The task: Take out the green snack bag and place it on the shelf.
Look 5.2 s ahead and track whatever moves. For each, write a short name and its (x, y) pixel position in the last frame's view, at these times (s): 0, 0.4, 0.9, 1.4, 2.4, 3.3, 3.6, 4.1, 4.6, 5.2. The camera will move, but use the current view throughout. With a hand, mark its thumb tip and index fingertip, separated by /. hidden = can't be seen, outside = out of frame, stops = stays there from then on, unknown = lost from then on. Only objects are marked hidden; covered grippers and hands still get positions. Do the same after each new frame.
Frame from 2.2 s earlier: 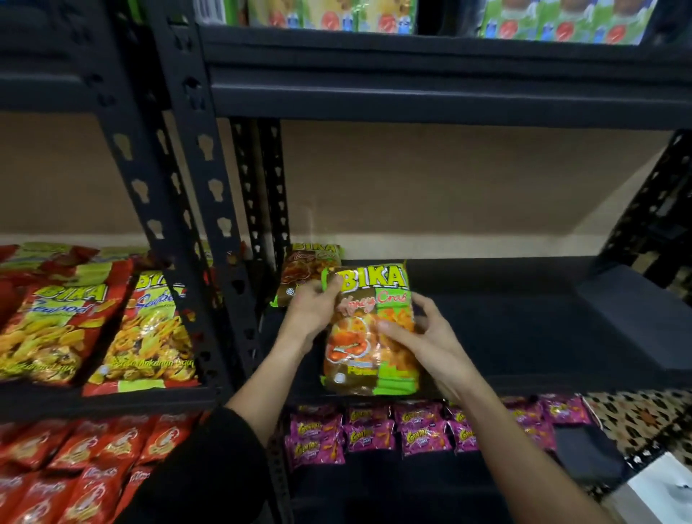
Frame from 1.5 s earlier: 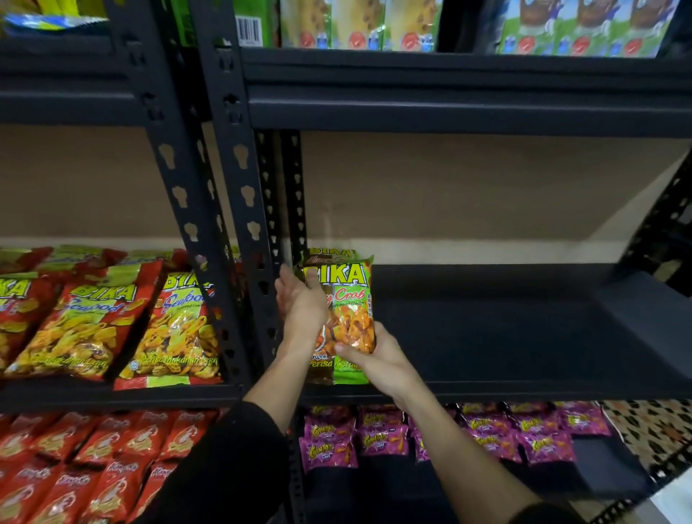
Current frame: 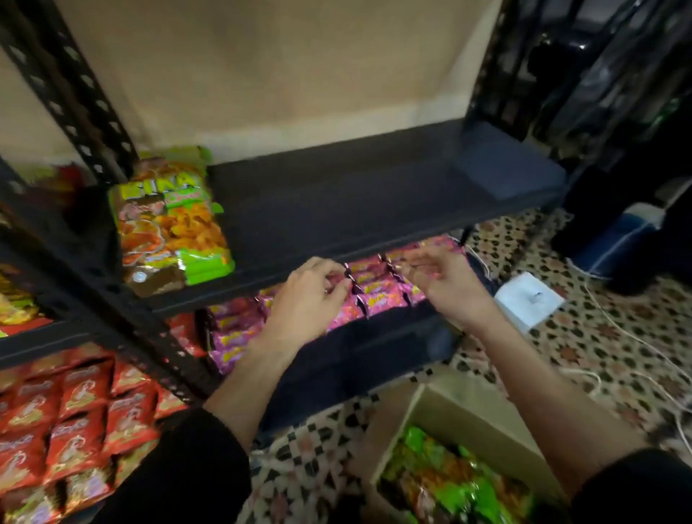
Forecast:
green BIKA snack bag: hidden (430, 494) (430, 494) (429, 500) (439, 340) (283, 194) (284, 191) (282, 185) (272, 174) (251, 145)
green BIKA snack bag: hidden outside outside outside (519, 361) (370, 186) (371, 189) (374, 172) (355, 168) (311, 191)
left hand: (347, 279)/(344, 272) (465, 440)/(459, 433) (431, 482)/(418, 500) (425, 487)/(412, 498) (441, 313)/(431, 292) (267, 156)/(224, 146) (299, 168)/(270, 150) (310, 173)/(265, 147) (302, 169)/(271, 147) (259, 108)/(268, 132)
right hand: (401, 272)/(399, 262) (526, 433)/(523, 427) outside/(517, 514) outside/(529, 509) (550, 305)/(539, 315) (385, 127)/(387, 162) (378, 150)/(380, 181) (387, 137)/(382, 165) (380, 135)/(356, 157) (324, 162)/(329, 159)

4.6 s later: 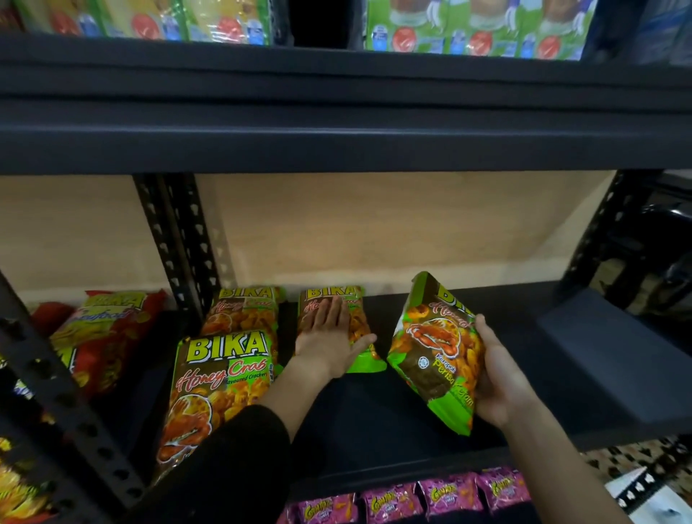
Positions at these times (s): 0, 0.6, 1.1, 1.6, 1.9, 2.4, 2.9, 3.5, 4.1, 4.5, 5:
green BIKA snack bag: (337, 330) (329, 300) stops
green BIKA snack bag: (438, 351) (385, 382) (344, 375) (339, 384) (339, 384) (348, 382) (318, 361) stops
left hand: (372, 333)/(342, 298) (340, 278)/(343, 293) (321, 297)/(308, 303) (349, 338)/(339, 308) (354, 348)/(335, 308) (352, 343)/(337, 306) outside outside outside outside outside
right hand: (472, 318)/(439, 333) (405, 355)/(408, 337) (363, 376)/(372, 363) (356, 383)/(361, 373) (365, 393)/(375, 376) (388, 397)/(399, 374) outside outside outside outside outside

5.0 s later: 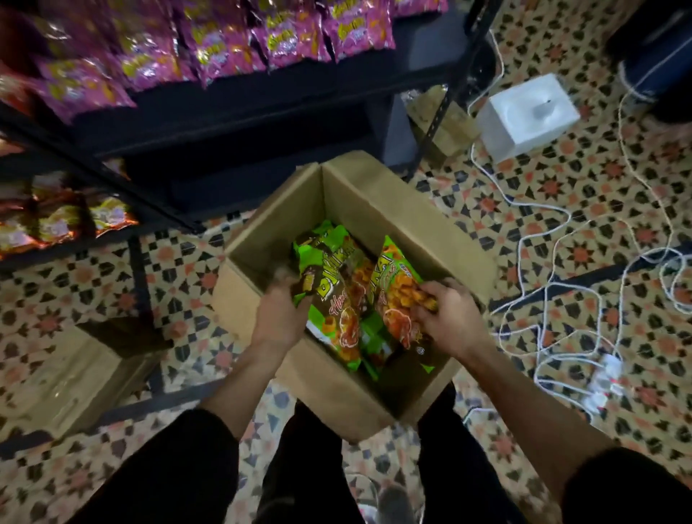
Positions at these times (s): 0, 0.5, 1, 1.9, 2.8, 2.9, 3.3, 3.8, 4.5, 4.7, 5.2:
green BIKA snack bag: (400, 303) (481, 241) outside outside outside outside outside outside outside outside outside
green BIKA snack bag: (333, 297) (388, 340) (442, 161) outside outside outside outside outside outside outside outside
left hand: (311, 296)/(301, 284) (372, 301)/(368, 302) outside unknown
right hand: (415, 310)/(416, 289) (519, 240)/(510, 211) outside outside outside outside outside outside outside unknown

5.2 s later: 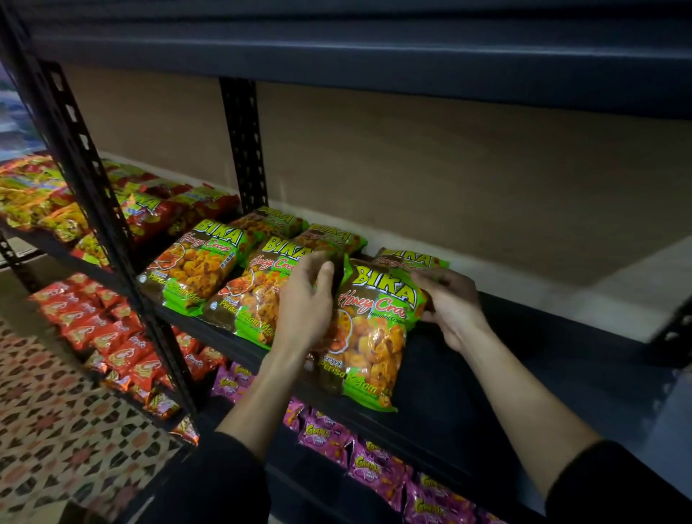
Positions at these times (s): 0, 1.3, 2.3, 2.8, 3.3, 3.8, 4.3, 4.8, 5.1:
left hand: (329, 264)/(328, 253) (404, 316)/(363, 271) outside outside outside outside outside outside outside
right hand: (407, 275)/(412, 275) (434, 275)/(437, 269) outside outside outside outside outside outside outside

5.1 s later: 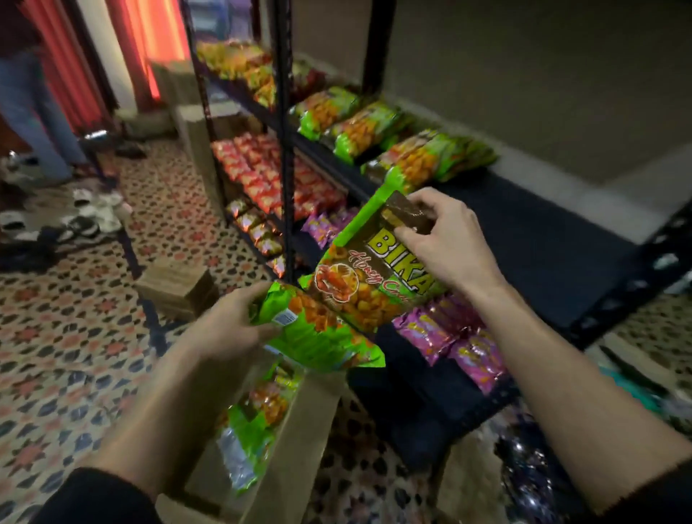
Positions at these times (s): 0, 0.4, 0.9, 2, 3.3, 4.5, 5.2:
green BIKA snack bag: (319, 333) (414, 229) (503, 197) (495, 224) (511, 188) hidden (541, 175)
green BIKA snack bag: (375, 265) (519, 183) (590, 152) (619, 174) (609, 181) (497, 209) (487, 225)
left hand: (279, 332)/(289, 299) (377, 214)/(391, 187) (459, 186)/(466, 161) (516, 222)/(533, 212) (523, 195)/(520, 181) (491, 164)/(487, 181) (511, 205)/(494, 170)
right hand: (397, 229)/(395, 212) (571, 136)/(575, 109) (646, 115)/(668, 95) (673, 134)/(686, 127) (648, 124)/(669, 101) (569, 166)/(573, 174) (541, 201)/(545, 208)

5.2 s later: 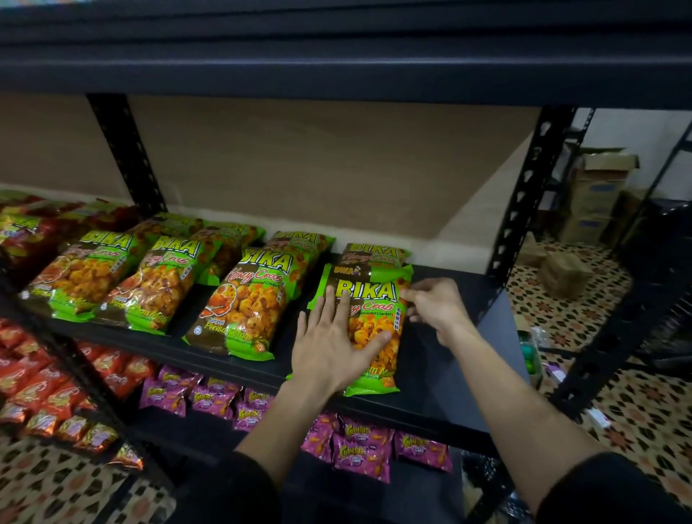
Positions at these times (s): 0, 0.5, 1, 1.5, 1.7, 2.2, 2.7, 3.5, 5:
green BIKA snack bag: (362, 327) (361, 325) (348, 332) stops
green BIKA snack bag: hidden hidden hidden outside outside outside outside outside (305, 496)
green BIKA snack bag: hidden hidden hidden hidden outside outside outside outside (461, 386)
left hand: (387, 330)/(344, 286) (392, 333)/(345, 287) (346, 326)/(335, 322) outside outside outside outside outside outside
right hand: (401, 292)/(407, 294) (410, 292)/(414, 284) (413, 306)/(413, 296) outside outside outside outside outside (521, 410)/(513, 380)

